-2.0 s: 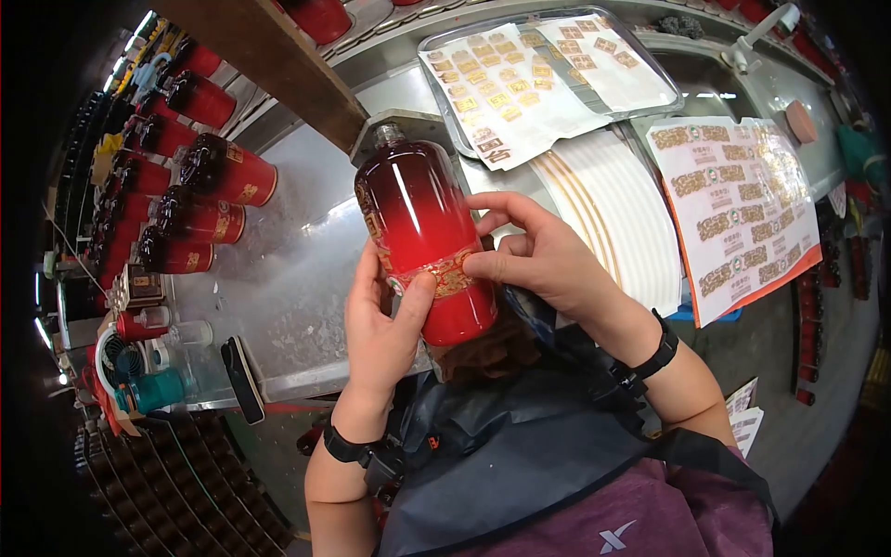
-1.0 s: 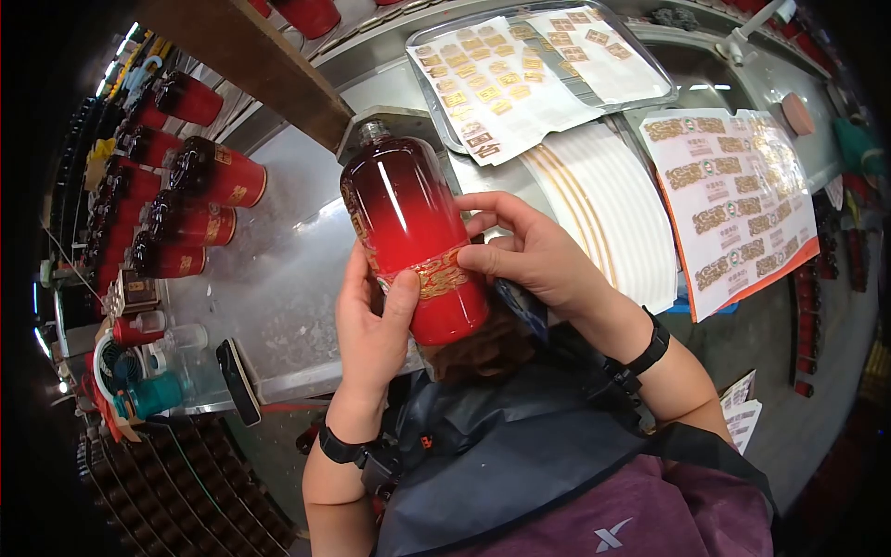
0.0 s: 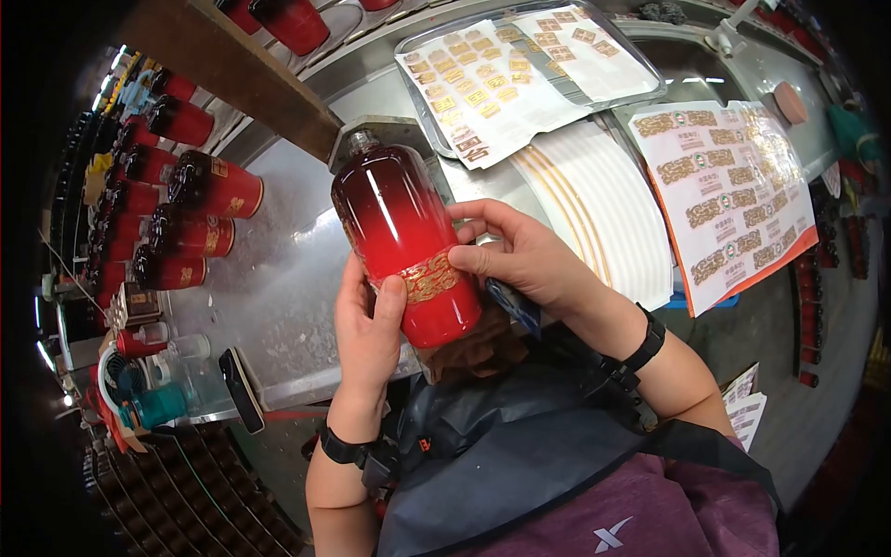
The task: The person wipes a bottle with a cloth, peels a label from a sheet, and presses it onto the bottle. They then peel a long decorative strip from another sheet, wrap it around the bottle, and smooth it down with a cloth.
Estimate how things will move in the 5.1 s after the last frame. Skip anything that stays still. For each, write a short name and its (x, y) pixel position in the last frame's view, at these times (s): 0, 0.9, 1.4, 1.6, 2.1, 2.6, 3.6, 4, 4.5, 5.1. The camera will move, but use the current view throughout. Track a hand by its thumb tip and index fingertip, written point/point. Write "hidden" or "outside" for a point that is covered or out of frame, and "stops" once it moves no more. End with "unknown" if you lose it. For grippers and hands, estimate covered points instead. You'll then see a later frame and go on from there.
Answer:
red and black glass bottle: (405, 242) (407, 243) (406, 242) (404, 243) (383, 252) (382, 255) (391, 252) stops
dark blue squeegee card: (514, 305) (500, 237) (489, 260) (503, 232) (512, 198) (523, 256) (513, 266) (519, 264) (518, 271) (517, 278)
left hand: (395, 272)/(385, 233) (392, 271)/(387, 235) (388, 279)/(382, 239) (443, 349)/(363, 239) (419, 343)/(319, 259) (430, 335)/(337, 246) (387, 282)/(363, 223) (383, 284)/(361, 225) (390, 289)/(362, 225) (426, 282)/(373, 219)
right hand: (454, 259)/(444, 218) (499, 232)/(495, 208) (491, 257)/(480, 228) (497, 241)/(491, 213) (510, 201)/(502, 172) (524, 255)/(515, 227) (514, 261)/(504, 231) (521, 257)/(511, 227) unknown

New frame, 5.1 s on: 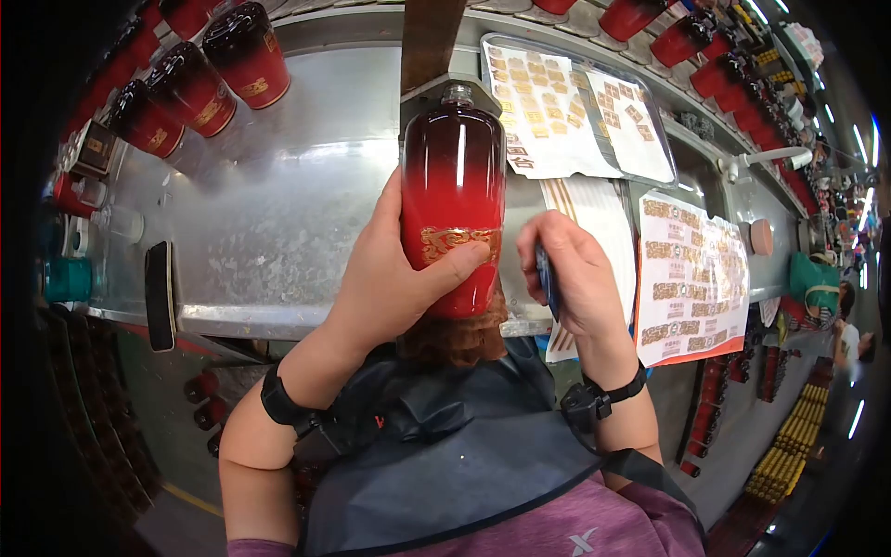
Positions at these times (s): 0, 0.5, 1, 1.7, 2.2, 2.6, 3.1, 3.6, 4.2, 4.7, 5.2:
dark blue squeegee card: (548, 281) (525, 301) (525, 301) (524, 302) (522, 292) (522, 293) (524, 292) (525, 293) (528, 304) (525, 305) (540, 286)
left hand: (481, 251)/(435, 170) (462, 231)/(432, 169) (466, 238)/(437, 170) (469, 251)/(434, 171) (433, 220)/(417, 166) (433, 238)/(411, 168) (435, 244)/(413, 169) (469, 301)/(384, 158) (459, 293)/(404, 175) (453, 242)/(427, 177) (469, 330)/(407, 184)
right hand: (533, 230)/(520, 240) (486, 244)/(492, 200) (487, 248)/(493, 199) (485, 249)/(489, 201) (485, 246)/(488, 197) (486, 245)/(490, 197) (486, 245)/(488, 196) (486, 245)/(489, 197) (492, 246)/(494, 200) (487, 251)/(489, 200) (516, 223)/(504, 196)

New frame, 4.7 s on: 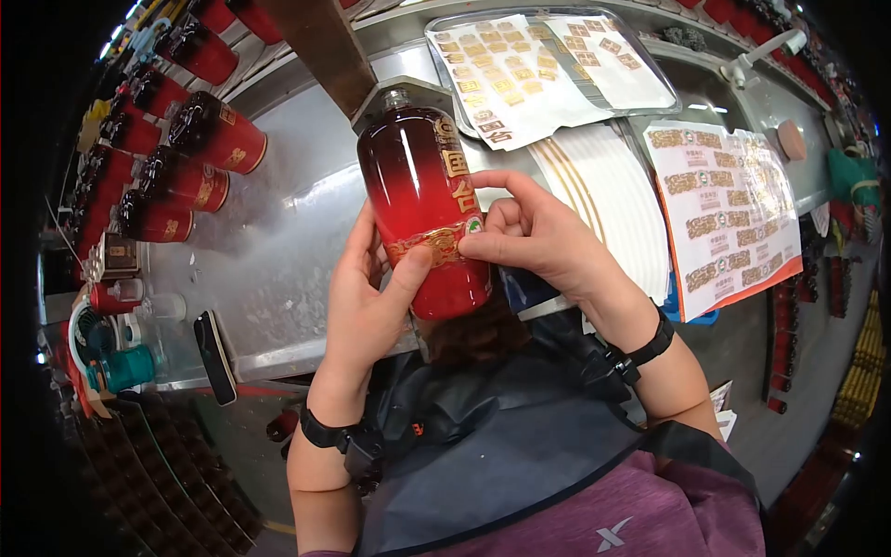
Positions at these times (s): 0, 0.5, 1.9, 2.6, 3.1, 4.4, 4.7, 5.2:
dark blue squeegee card: (526, 287) (539, 262) (526, 304) (529, 294) (529, 295) (530, 287) (531, 284) (528, 277)
left hand: (426, 246)/(394, 189) (461, 329)/(382, 200) (440, 276)/(369, 188) (437, 254)/(384, 180) (435, 254)/(379, 183) (434, 250)/(377, 182) (421, 238)/(375, 180) (423, 249)/(373, 180)
right hand: (464, 244)/(463, 189) (490, 205)/(477, 180) (465, 271)/(465, 192) (474, 239)/(463, 201) (468, 252)/(463, 200) (464, 237)/(457, 198) (459, 232)/(458, 198) (452, 227)/(456, 196)

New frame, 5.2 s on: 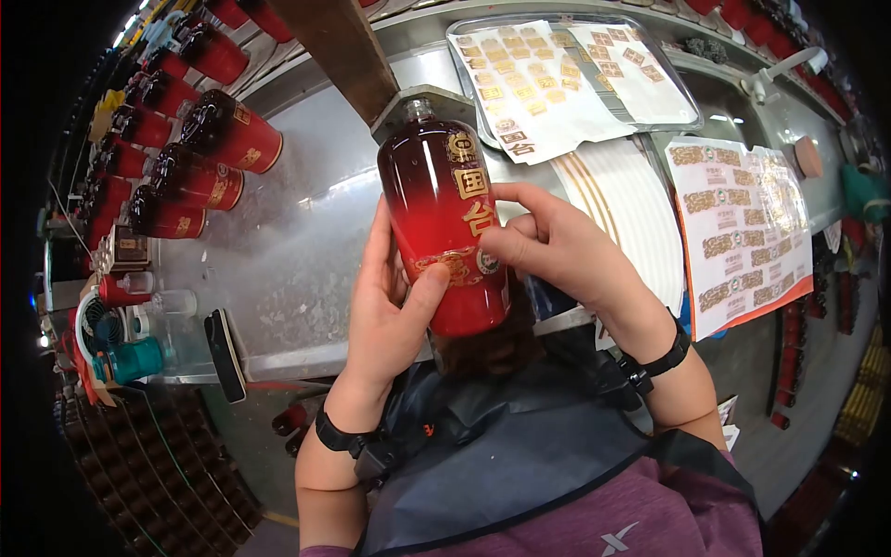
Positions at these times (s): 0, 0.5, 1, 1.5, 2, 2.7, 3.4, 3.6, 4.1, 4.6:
red and black glass bottle: (443, 223) (443, 222) (443, 224) (442, 225) (437, 231) (434, 235) (416, 232) stops
dark blue squeegee card: (547, 298) (544, 297) (544, 296) (543, 292) (529, 251) (477, 334) (470, 327) (473, 307) (467, 310) (452, 287)
left hand: (443, 266)/(393, 191) (471, 249)/(418, 183) (435, 247)/(393, 186) (468, 290)/(395, 190) (483, 341)/(370, 203) (482, 324)/(371, 214) (455, 320)/(383, 235) (458, 323)/(386, 242) stops
right hand: (475, 248)/(477, 210) (483, 226)/(479, 205) (482, 228)/(477, 204) (483, 225)/(478, 202) (521, 271)/(515, 206) (508, 340)/(468, 318) (496, 345)/(444, 311) (503, 324)/(454, 288) (505, 323)/(452, 289) (492, 302)/(433, 268)

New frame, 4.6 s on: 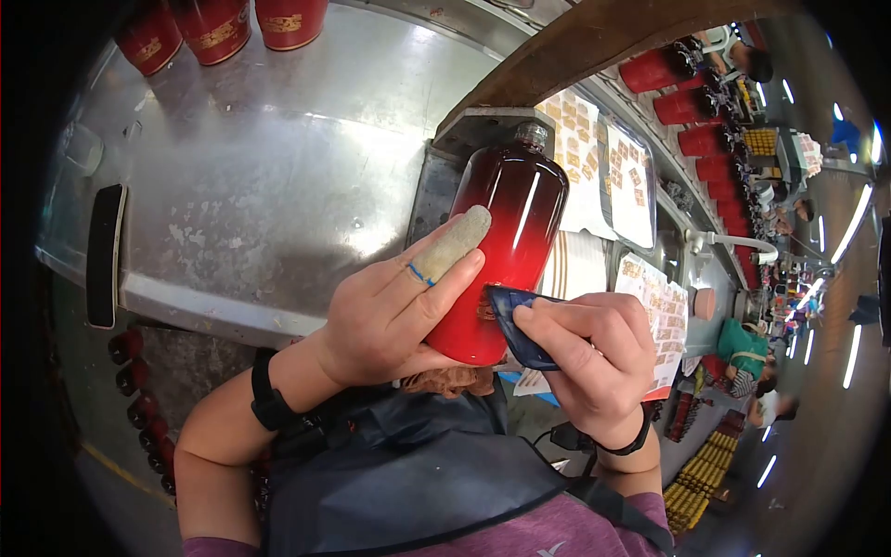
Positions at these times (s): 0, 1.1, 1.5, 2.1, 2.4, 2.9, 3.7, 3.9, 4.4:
dark blue squeegee card: (523, 326) (501, 349) (521, 320) (554, 340) (538, 365) (530, 330) (513, 344) (497, 381) (551, 306)
left hand: (478, 352)/(480, 250) (472, 346)/(471, 237) (468, 344)/(469, 232) (465, 347)/(460, 209) (475, 348)/(475, 203) (476, 355)/(466, 192) (477, 348)/(474, 195) (473, 340)/(470, 191) (469, 343)/(473, 198)
right hand: (545, 349)/(530, 306) (529, 373)/(512, 339) (539, 352)/(520, 322) (565, 354)/(558, 325) (552, 377)/(537, 365) (542, 345)/(539, 315) (534, 364)/(526, 332) (520, 394)/(507, 368) (539, 314)/(557, 286)

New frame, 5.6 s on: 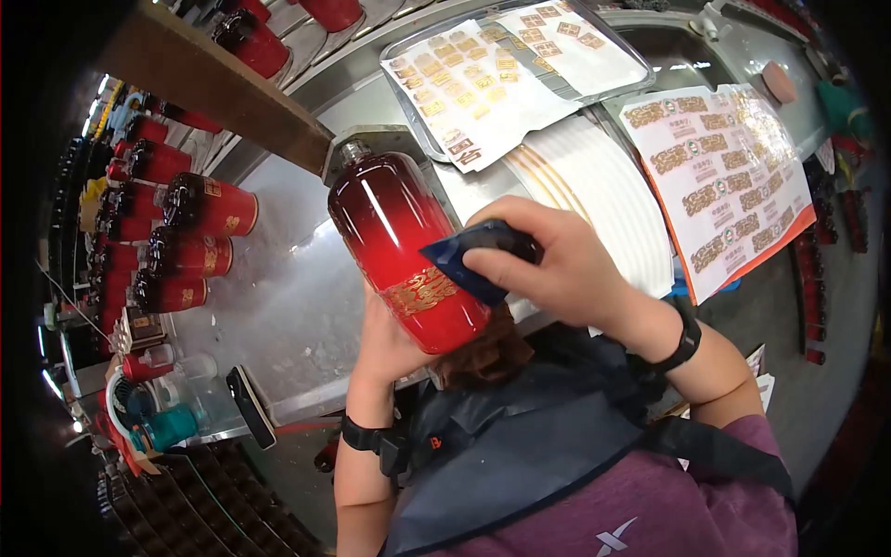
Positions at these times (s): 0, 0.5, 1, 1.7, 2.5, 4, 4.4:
red and black glass bottle: (405, 251) (403, 250) (390, 252) (363, 263) (398, 253) stops
dark blue squeegee card: (476, 260) (479, 252) (672, 184) hidden hidden (511, 357) (511, 357)
small clear text label: hidden hidden hidden hidden (810, 157) (436, 315) (437, 313)
left hand: (476, 325)/(454, 268) (463, 324)/(436, 265) (438, 318)/(393, 256) (396, 324)/(334, 276) (457, 324)/(351, 261) (422, 329)/(350, 253) (427, 329)/(356, 254)
right hand: (475, 259)/(473, 234) (479, 271)/(463, 244) (670, 179)/(671, 138) (800, 197)/(812, 201) (807, 153)/(810, 146) (458, 306)/(459, 265) (452, 323)/(452, 239)

